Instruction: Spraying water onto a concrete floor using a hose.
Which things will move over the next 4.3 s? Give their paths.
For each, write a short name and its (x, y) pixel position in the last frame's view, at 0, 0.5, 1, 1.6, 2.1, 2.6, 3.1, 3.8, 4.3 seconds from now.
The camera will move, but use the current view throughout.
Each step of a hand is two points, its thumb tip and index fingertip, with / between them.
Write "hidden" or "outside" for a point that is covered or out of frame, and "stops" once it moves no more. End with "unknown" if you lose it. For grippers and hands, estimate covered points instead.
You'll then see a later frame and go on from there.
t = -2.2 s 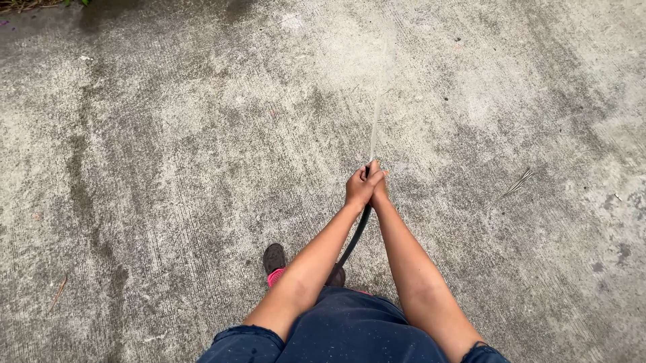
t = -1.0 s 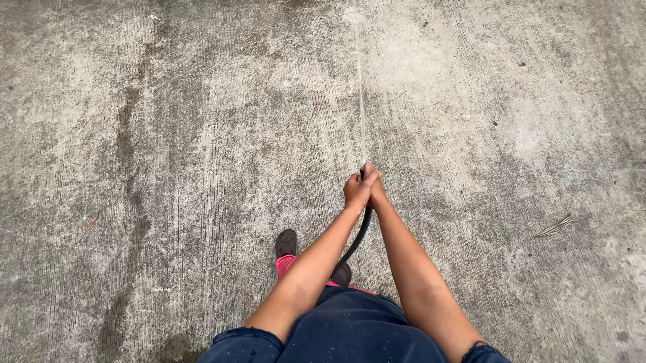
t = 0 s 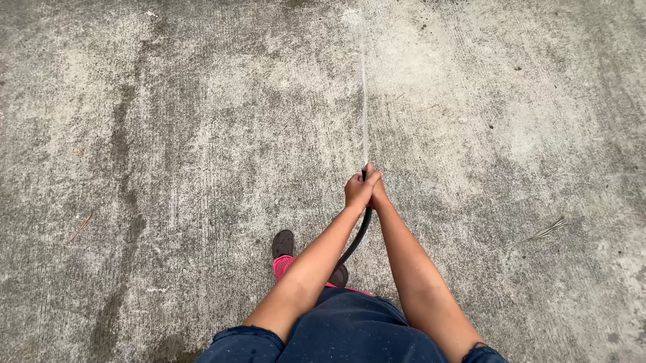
left hand: (380, 173)/(371, 184) (380, 173)/(372, 183) (380, 173)/(371, 183) (380, 174)/(372, 184) (381, 174)/(372, 185) (380, 175)/(372, 185) (380, 176)/(371, 186) (375, 174)/(367, 183) (369, 181)/(377, 200)
right hand: (368, 163)/(362, 173) (367, 164)/(362, 174) (368, 163)/(361, 173) (367, 165)/(361, 174) (368, 165)/(362, 175) (368, 165)/(363, 176) (368, 166)/(362, 176) (362, 164)/(357, 176) (394, 170)/(383, 184)

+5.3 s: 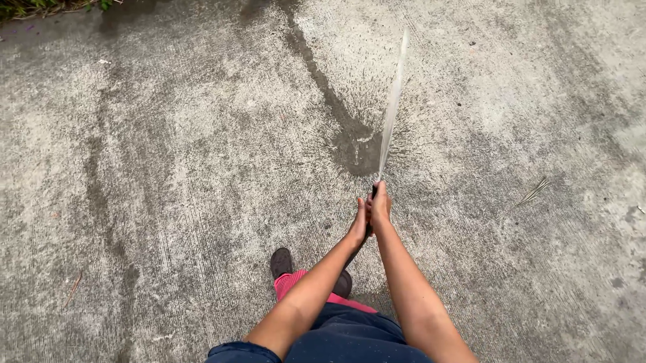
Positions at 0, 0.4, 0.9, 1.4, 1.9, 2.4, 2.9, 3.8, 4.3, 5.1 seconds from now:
dark green garden hose: (366, 236) (373, 236) (376, 233) (376, 237) (375, 230) (379, 220) (391, 220) (395, 228) (413, 217) (431, 205)
left hand: (358, 195)/(376, 210) (377, 178)/(375, 190) (406, 192)/(386, 191) (398, 196)/(382, 192) (388, 187)/(375, 187) (407, 178)/(389, 176) (427, 176)/(408, 175) (431, 182)/(416, 183) (452, 168)/(438, 170) (477, 152)/(460, 153)
right hand: (379, 180)/(372, 197) (384, 179)/(379, 199) (391, 178)/(382, 186) (384, 181)/(378, 188) (372, 173)/(367, 184) (393, 158)/(386, 171) (415, 149)/(404, 164) (421, 164)/(414, 173) (443, 150)/(432, 157) (462, 136)/(453, 145)

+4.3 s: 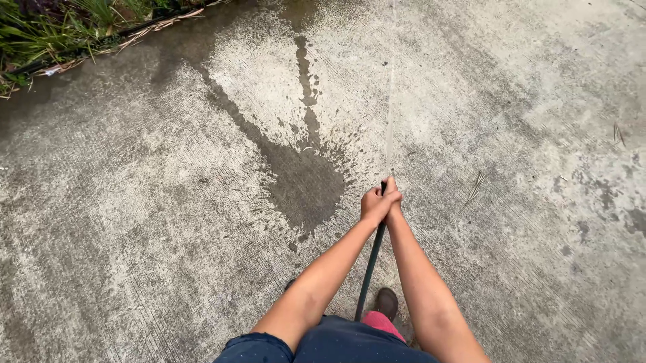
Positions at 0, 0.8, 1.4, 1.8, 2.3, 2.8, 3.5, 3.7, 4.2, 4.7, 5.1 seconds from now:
dark green garden hose: (376, 245) (390, 229) (393, 222) (393, 222) (390, 222) (390, 223) (388, 220) (383, 222) (371, 228) (358, 234) (353, 235)
left hand: (400, 194)/(388, 197) (417, 176)/(403, 178) (424, 173)/(412, 173) (419, 175)/(408, 175) (420, 174)/(408, 169) (422, 175)/(410, 169) (415, 168)/(401, 170) (406, 170)/(394, 174) (381, 182)/(371, 189) (356, 189)/(349, 198) (347, 190)/(342, 200)
right hand: (389, 175)/(381, 183) (403, 159)/(396, 168) (411, 156)/(404, 167) (408, 159)/(400, 165) (409, 155)/(402, 163) (407, 154)/(404, 165) (398, 150)/(398, 162) (390, 152)/(388, 165) (365, 167)/(363, 175) (341, 176)/(341, 188) (333, 178)/(333, 188)

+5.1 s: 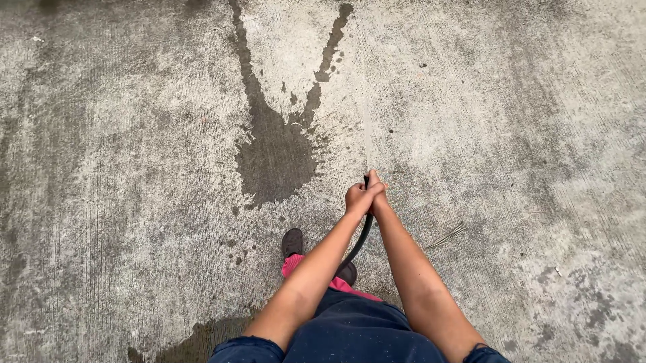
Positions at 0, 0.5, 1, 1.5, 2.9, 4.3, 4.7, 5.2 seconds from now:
dark green garden hose: (365, 231) (374, 237) (373, 234) (370, 231) (371, 231) (366, 231) (351, 230) (343, 234)
left hand: (381, 186)/(372, 194) (398, 196)/(387, 200) (393, 194)/(385, 198) (388, 192)/(377, 197) (391, 192)/(381, 198) (381, 190)/(372, 197) (356, 187)/(348, 197) (342, 191)/(336, 200)
right hand: (369, 170)/(365, 179) (387, 177)/(382, 189) (382, 176)/(378, 188) (377, 174)/(374, 187) (378, 174)/(375, 185) (369, 173)/(365, 183) (340, 173)/(338, 183) (323, 176)/(321, 186)

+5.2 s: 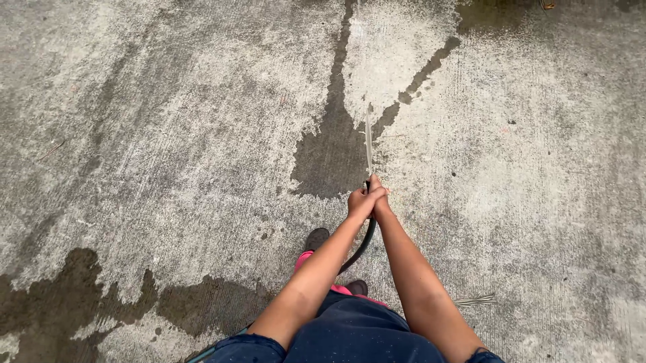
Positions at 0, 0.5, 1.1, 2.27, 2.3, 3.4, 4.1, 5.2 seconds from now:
left hand: (385, 190)/(376, 197) (388, 194)/(376, 202) (392, 194)/(381, 202) (391, 193)/(380, 199) (391, 193)/(380, 199) (391, 194)/(380, 201) (391, 193)/(379, 199) (372, 189)/(363, 199)

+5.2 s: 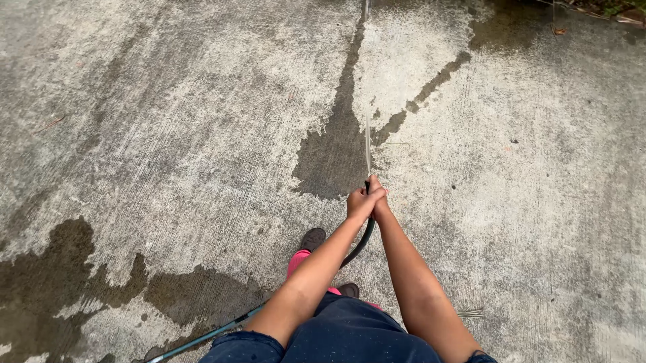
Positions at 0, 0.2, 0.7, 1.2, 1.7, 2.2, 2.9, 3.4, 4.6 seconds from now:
dark green garden hose: (367, 234) (360, 233) (363, 239) (388, 254) (397, 268) (407, 262) (420, 266) (425, 273) (419, 267)
left hand: (385, 190)/(374, 199) (372, 189)/(363, 198) (378, 195)/(369, 202) (426, 225)/(409, 225) (440, 241)/(427, 239) (440, 225)/(427, 228) (459, 234)/(441, 238) (485, 257)/(470, 250) (463, 238)/(447, 239)
right hand: (370, 175)/(365, 183) (360, 173)/(354, 181) (365, 178)/(359, 186) (421, 204)/(411, 214) (436, 221)/(427, 227) (424, 204)/(417, 213) (445, 213)/(436, 222) (482, 238)/(467, 238) (453, 221)/(442, 229)

